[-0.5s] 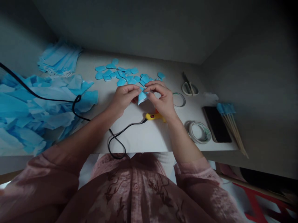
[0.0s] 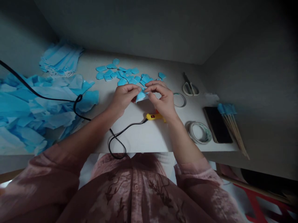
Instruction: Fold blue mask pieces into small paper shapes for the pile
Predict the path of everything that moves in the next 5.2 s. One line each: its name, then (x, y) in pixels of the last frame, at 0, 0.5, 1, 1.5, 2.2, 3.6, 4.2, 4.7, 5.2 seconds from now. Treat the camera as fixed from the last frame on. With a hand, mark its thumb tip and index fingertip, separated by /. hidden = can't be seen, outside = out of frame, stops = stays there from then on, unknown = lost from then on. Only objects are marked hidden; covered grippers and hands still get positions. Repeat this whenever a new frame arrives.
small blue mask piece: (141, 96) (141, 96) (142, 95) (141, 95) (144, 95) (142, 85) stops
right hand: (148, 93)/(144, 93) (147, 95)/(142, 95) (155, 79)/(146, 92) (140, 92)/(145, 101) (142, 94)/(147, 100) (146, 92)/(141, 84) (144, 92)/(141, 91) (144, 94)/(142, 90) (146, 90)/(146, 91)

